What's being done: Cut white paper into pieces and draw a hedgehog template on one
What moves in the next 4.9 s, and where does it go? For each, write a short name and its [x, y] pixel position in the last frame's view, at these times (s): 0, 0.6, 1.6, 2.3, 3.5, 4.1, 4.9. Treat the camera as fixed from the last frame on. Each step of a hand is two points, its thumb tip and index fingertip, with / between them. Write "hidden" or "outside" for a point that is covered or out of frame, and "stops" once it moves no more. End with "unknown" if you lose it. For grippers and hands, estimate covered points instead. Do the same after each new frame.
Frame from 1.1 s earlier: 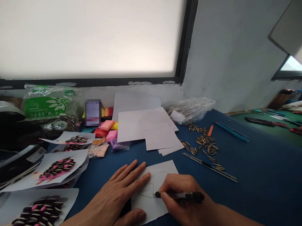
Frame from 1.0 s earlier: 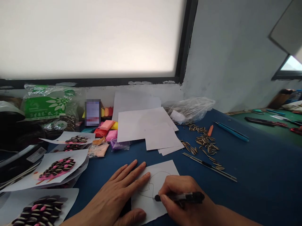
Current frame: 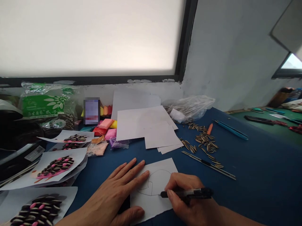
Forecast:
black pen: [185, 193] [187, 190] [185, 192] [184, 190] [184, 185] [191, 181] [187, 179]
white paper piece with hedgehog drawing: [154, 188] [154, 188] [154, 188] [154, 188] [154, 188] [154, 188] [148, 184]
right hand: [171, 189]/[171, 201] [173, 187]/[173, 199] [172, 189]/[173, 202] [171, 188]/[171, 201] [170, 186]/[173, 198] [175, 180]/[180, 192] [171, 178]/[173, 189]

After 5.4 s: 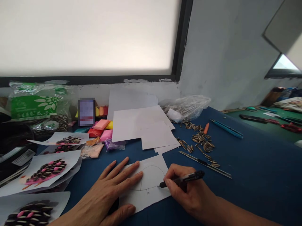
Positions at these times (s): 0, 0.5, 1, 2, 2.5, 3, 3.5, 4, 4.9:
black pen: [181, 180] [182, 180] [182, 178] [182, 175] [182, 175] [187, 171] [183, 172] [180, 178] [169, 177]
left hand: [134, 205]/[145, 172] [135, 204]/[146, 173] [134, 205]/[145, 172] [133, 206]/[144, 173] [133, 205]/[145, 173] [133, 207]/[145, 174] [138, 209]/[143, 164] [138, 211]/[143, 164] [140, 211]/[143, 169]
right hand: [166, 180]/[168, 190] [167, 181]/[172, 192] [168, 179]/[172, 190] [168, 175]/[171, 186] [168, 178]/[173, 187] [171, 168]/[173, 179] [166, 168]/[168, 179] [162, 175]/[163, 187] [154, 174]/[155, 186]

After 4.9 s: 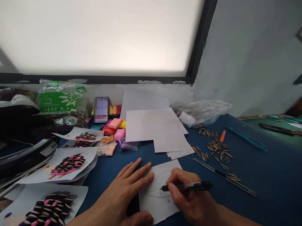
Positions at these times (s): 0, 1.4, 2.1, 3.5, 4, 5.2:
black pen: [186, 187] [183, 187] [183, 188] [197, 179] [186, 172] [196, 181]
left hand: [154, 219]/[156, 174] [154, 222]/[157, 175] [155, 223]/[157, 175] [153, 223]/[158, 174] [150, 218]/[157, 172] [145, 222]/[154, 171]
right hand: [170, 182]/[171, 195] [168, 184]/[169, 195] [168, 184]/[169, 196] [180, 169]/[170, 159] [187, 162]/[171, 155] [205, 181]/[188, 174]

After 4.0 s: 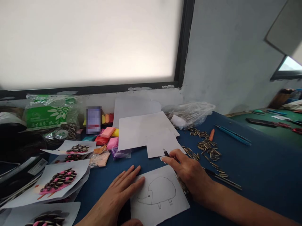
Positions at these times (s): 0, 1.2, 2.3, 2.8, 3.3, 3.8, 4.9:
black pen: [176, 174] [196, 186] [192, 174] [190, 175] [191, 172] [190, 175] [194, 175]
left hand: [143, 224]/[149, 177] outside/[146, 176] [136, 225]/[143, 177] [136, 225]/[143, 176] [136, 225]/[143, 177] [136, 224]/[143, 177] outside/[144, 178]
right hand: [178, 164]/[162, 158] [196, 180]/[181, 175] [170, 171]/[178, 183] [169, 172]/[179, 185] [171, 168]/[179, 181] [169, 170]/[178, 184] [185, 173]/[195, 181]

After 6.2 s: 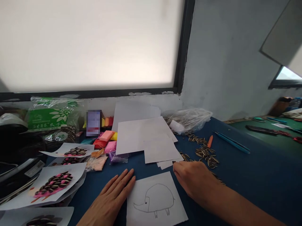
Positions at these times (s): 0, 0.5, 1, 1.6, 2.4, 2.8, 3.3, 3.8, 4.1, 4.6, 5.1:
black pen: [184, 175] [192, 177] [201, 178] [201, 178] [201, 178] [201, 178] [201, 178] [193, 178] [190, 178] [185, 178] [171, 195]
white paper piece with hedgehog drawing: [155, 202] [155, 202] [155, 202] [155, 202] [155, 202] [155, 202] [155, 202] [155, 202] [155, 202] [154, 207] [149, 186]
small bag of purple clay: [118, 158] [118, 158] [118, 158] [118, 158] [118, 158] [118, 158] [118, 162] [119, 156] [116, 153] [117, 166] [117, 166]
left hand: outside/[139, 177] outside/[142, 180] outside/[140, 180] [120, 185]/[134, 179] [124, 180]/[136, 172] [126, 178]/[129, 162] [115, 166]/[124, 159] [115, 162]/[121, 151] [109, 164]/[121, 151] [130, 188]/[137, 182] [131, 190]/[127, 197]
right hand: [183, 171]/[180, 179] [179, 175]/[168, 175] [175, 186]/[165, 177] [175, 188]/[160, 179] [172, 186]/[153, 174] [166, 186]/[154, 176] [172, 184]/[157, 179] [175, 172]/[159, 165] [174, 171]/[160, 167] [183, 172]/[184, 177] [167, 179]/[170, 178]

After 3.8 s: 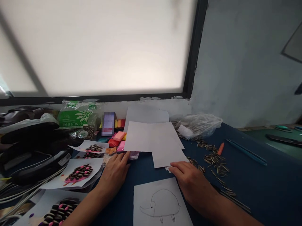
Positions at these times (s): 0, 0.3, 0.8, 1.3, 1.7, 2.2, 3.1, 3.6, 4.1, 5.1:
black pen: [199, 181] [195, 181] [191, 181] [177, 185] [174, 165] [178, 179] [170, 189] [175, 184] [178, 183] [168, 189]
white paper piece with hedgehog drawing: [161, 205] [161, 205] [161, 205] [156, 186] [157, 189] [158, 195] [158, 197] [158, 197] [159, 199] [160, 199]
small bag of purple clay: [130, 155] [127, 153] [129, 163] stops
left hand: [126, 161]/[131, 151] [121, 162]/[131, 151] [139, 186]/[145, 181] [139, 188]/[136, 194] [150, 202]/[155, 173] [153, 220]/[159, 179] [155, 224]/[158, 180] [149, 219]/[160, 183] [151, 215]/[161, 183] unknown
right hand: [181, 175]/[167, 168] [181, 175]/[167, 169] [190, 177]/[191, 182] [174, 180]/[176, 180] [174, 167]/[171, 168] [165, 186]/[164, 191] [162, 196]/[165, 203] [165, 188]/[166, 195] [166, 186]/[166, 191] [161, 196]/[161, 200]

